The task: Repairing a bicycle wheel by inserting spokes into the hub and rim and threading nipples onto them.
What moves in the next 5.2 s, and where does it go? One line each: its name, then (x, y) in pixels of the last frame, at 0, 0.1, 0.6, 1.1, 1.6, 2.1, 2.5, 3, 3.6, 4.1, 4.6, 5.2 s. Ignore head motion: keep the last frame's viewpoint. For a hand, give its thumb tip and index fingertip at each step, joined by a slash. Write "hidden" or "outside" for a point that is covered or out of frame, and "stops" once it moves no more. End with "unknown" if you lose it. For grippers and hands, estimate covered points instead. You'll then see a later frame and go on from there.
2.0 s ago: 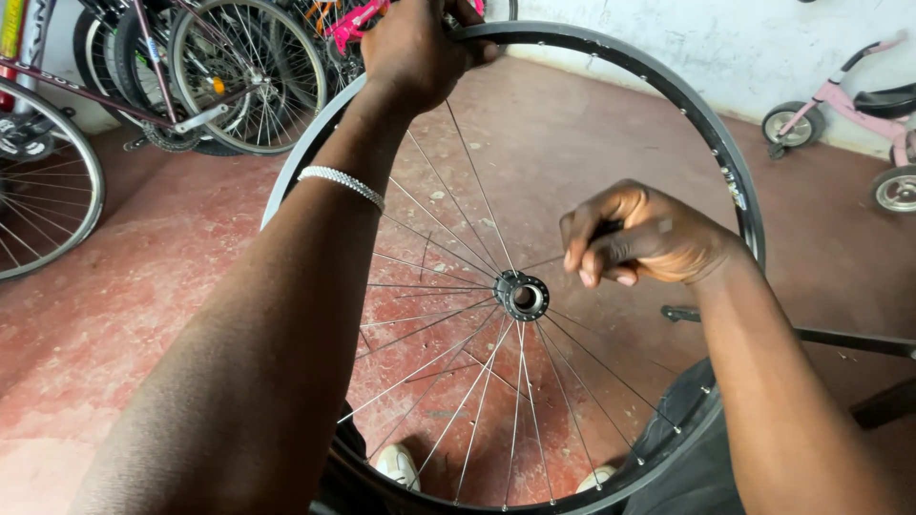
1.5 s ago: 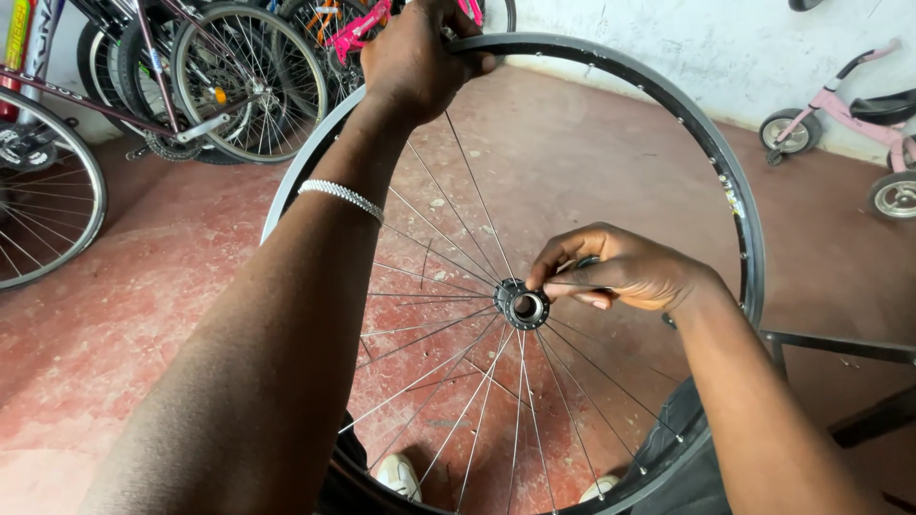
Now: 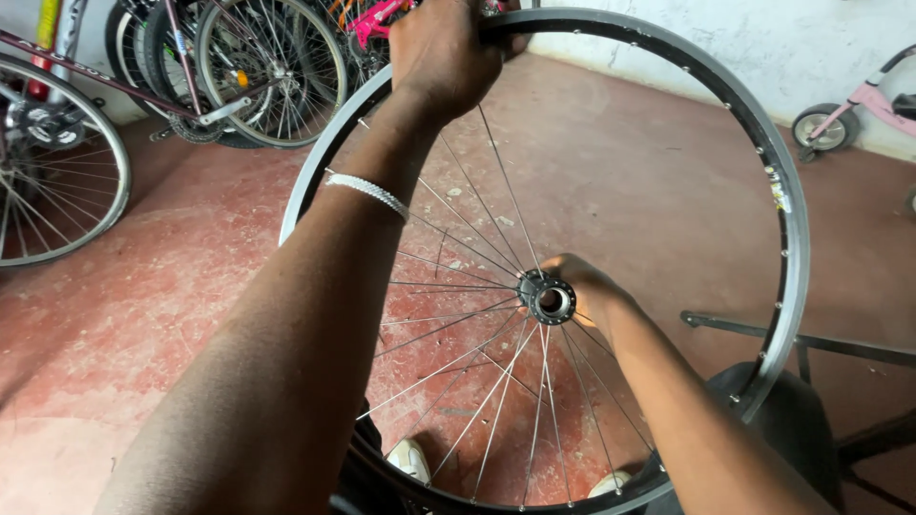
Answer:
left hand: (519, 38)/(507, 20) (516, 38)/(512, 23) (515, 41)/(513, 22) (486, 5)/(500, 11) (479, 24)/(495, 26) (466, 19)/(490, 25) (479, 29)/(505, 36) (457, 26)/(488, 32) (453, 28)/(481, 33) (448, 44)/(471, 65) (513, 20)/(484, 67) (520, 74)/(480, 80)
right hand: (538, 283)/(523, 290) (527, 282)/(519, 292) (518, 283)/(519, 304) (525, 289)/(509, 299) (527, 286)/(507, 298) (528, 286)/(509, 303) (529, 286)/(507, 298) (528, 288)/(509, 298) (530, 287)/(509, 297) (530, 287)/(513, 301) (534, 287)/(517, 301) (541, 295)/(530, 304)

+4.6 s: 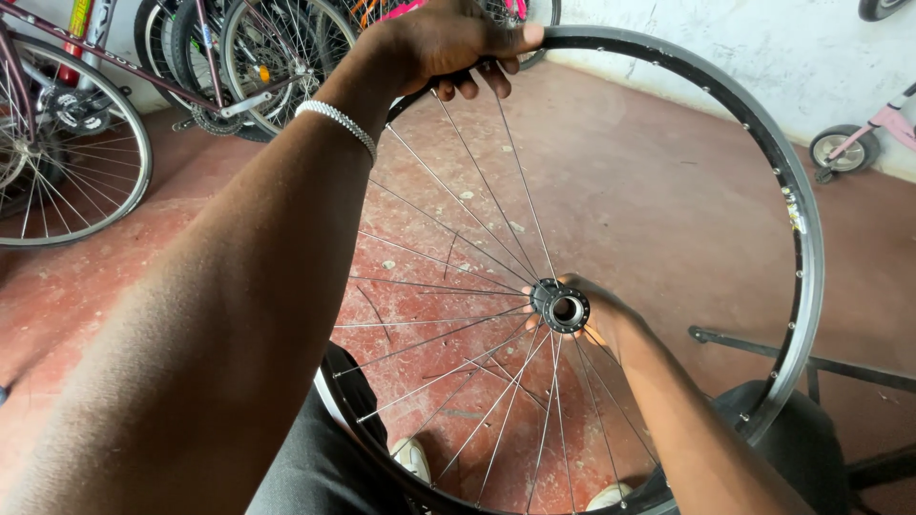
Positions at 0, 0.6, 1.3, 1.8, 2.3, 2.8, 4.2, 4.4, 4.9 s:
bicycle wheel with black and silver rim: (563, 288) (565, 288) (559, 294) (553, 311) (552, 300) stops
round spoke wrench: hidden hidden hidden (532, 256) (540, 215) (540, 242) (560, 226) (541, 242) (540, 229)
left hand: (540, 28)/(508, 72) (543, 81)/(503, 85) (577, 61)/(561, 58) (551, 81)/(548, 86) (526, 87)/(540, 84) (523, 87)/(531, 97) stops
right hand: (543, 291)/(525, 305) (549, 300)/(538, 308) (530, 268)/(530, 277) (534, 256)/(521, 245) (549, 203)/(534, 202) (542, 239)/(534, 224) (548, 234)/(545, 211) (545, 242)/(544, 233) (544, 224)/(542, 208)

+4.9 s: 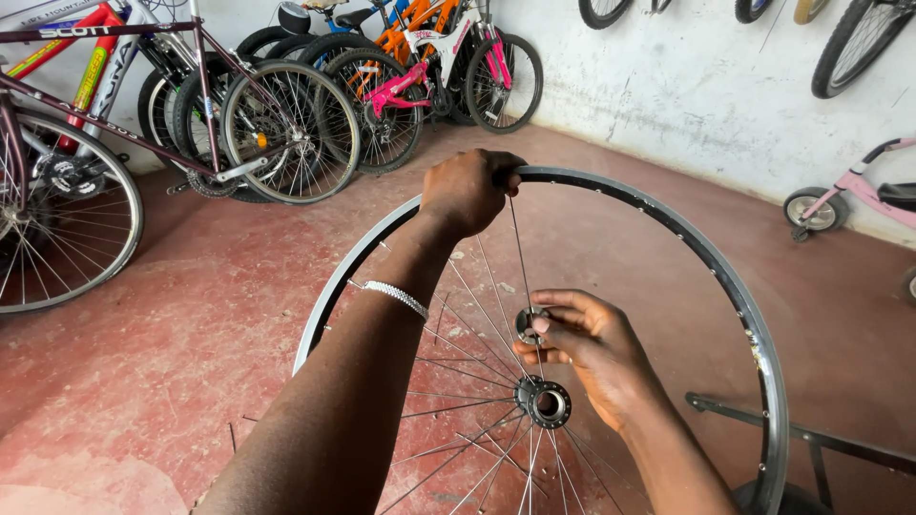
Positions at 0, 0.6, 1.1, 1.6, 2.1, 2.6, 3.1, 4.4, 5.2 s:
bicycle wheel with black and silver rim: (541, 396) (545, 393) (548, 388) (550, 386) (550, 389) (548, 390) (548, 389) (547, 385) (553, 379)
round spoke wrench: (532, 325) (521, 198) (521, 211) (528, 211) (521, 205) (511, 201) (521, 213) (513, 204) (509, 207)
left hand: (506, 182)/(515, 191) (512, 176)/(521, 170) (527, 192)/(524, 179) (521, 185)/(509, 171) (545, 155)/(497, 171) (522, 179)/(506, 179) (514, 192)/(494, 179) (526, 173)/(487, 177) (531, 178)/(490, 174)
right hand: (537, 322)/(533, 301) (523, 193)/(519, 183) (510, 202)/(534, 191) (527, 211)/(532, 209) (511, 196)/(512, 211) (506, 204)/(514, 210) (510, 203)/(521, 209) (492, 191)/(516, 205) (508, 195)/(523, 197)

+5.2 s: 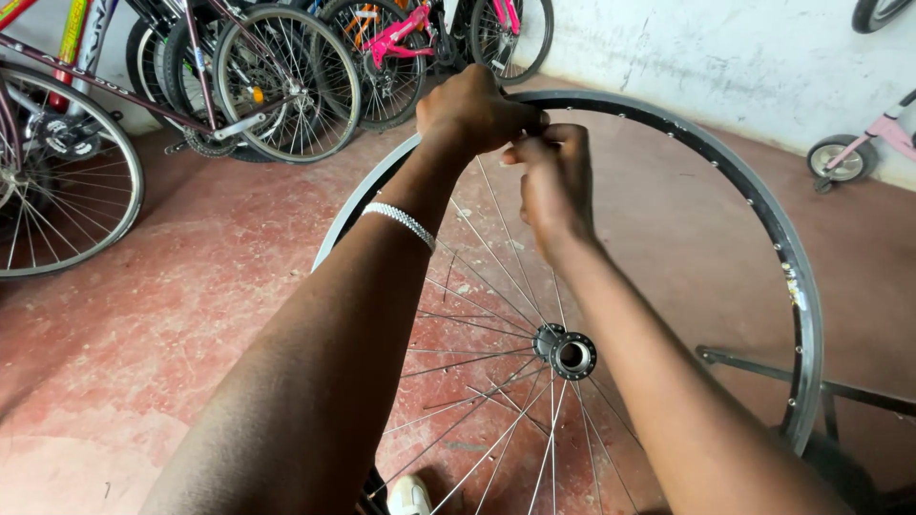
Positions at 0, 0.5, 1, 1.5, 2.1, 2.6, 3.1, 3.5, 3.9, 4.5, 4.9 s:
round spoke wrench: (520, 152) (518, 155) (518, 148) (517, 146) (514, 120) (506, 123) (513, 123) (510, 120) (519, 161) (523, 149) (529, 144)
left hand: (546, 118)/(499, 116) (528, 119)/(503, 124) (523, 125)/(508, 125) (527, 115)/(516, 113) (522, 96)/(521, 108) (507, 76)/(495, 104) (503, 81)/(512, 90) (500, 80)/(513, 83) (499, 84)/(508, 90) (499, 80)/(508, 85) (496, 82)/(510, 82)
right hand: (520, 138)/(536, 141) (523, 134)/(503, 165) (521, 131)/(505, 159) (521, 121)/(496, 148) (531, 128)/(503, 144) (506, 115)/(511, 133) (520, 121)/(511, 129) (520, 82)/(501, 110) (499, 140)/(500, 133) (497, 116)/(500, 113) (511, 101)/(513, 103)

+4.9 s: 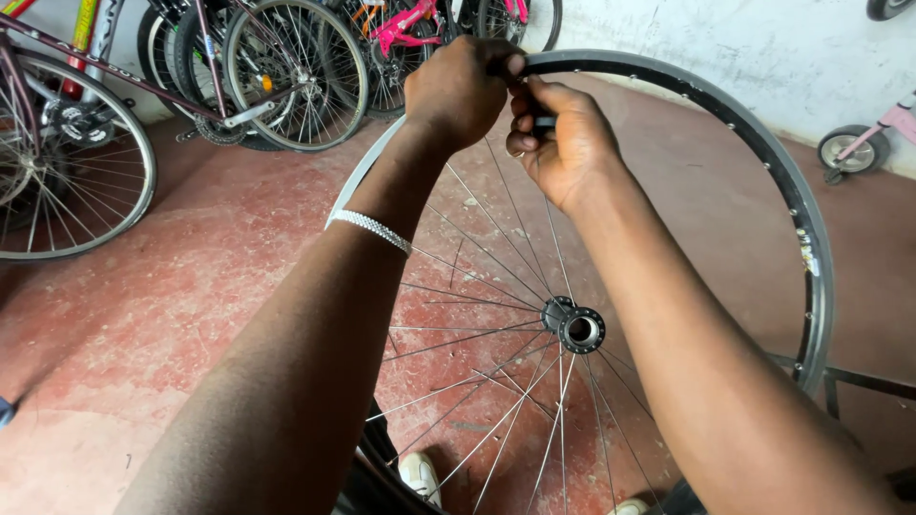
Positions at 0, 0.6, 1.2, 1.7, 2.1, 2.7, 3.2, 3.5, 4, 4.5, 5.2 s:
round spoke wrench: (542, 124) (599, 119) (594, 120) (584, 120) (589, 128) (570, 123) (563, 124) (565, 123) (565, 124) stops
left hand: (512, 64)/(524, 63) (593, 25)/(581, 62) (567, 56)/(585, 58) (561, 57)/(583, 61) (584, 68)/(585, 59) (541, 66)/(564, 54) (541, 56)/(555, 48) (542, 50)/(552, 47) (539, 60)/(557, 57) stops
right hand: (526, 82)/(527, 84) (584, 80)/(590, 81) (593, 86)/(578, 86) (570, 91)/(571, 77) (581, 84)/(585, 76) (558, 79)/(560, 81) (560, 74)/(544, 81) (549, 82)/(551, 80) (547, 88)/(548, 80) (547, 83)/(553, 80) (547, 76)/(554, 84)

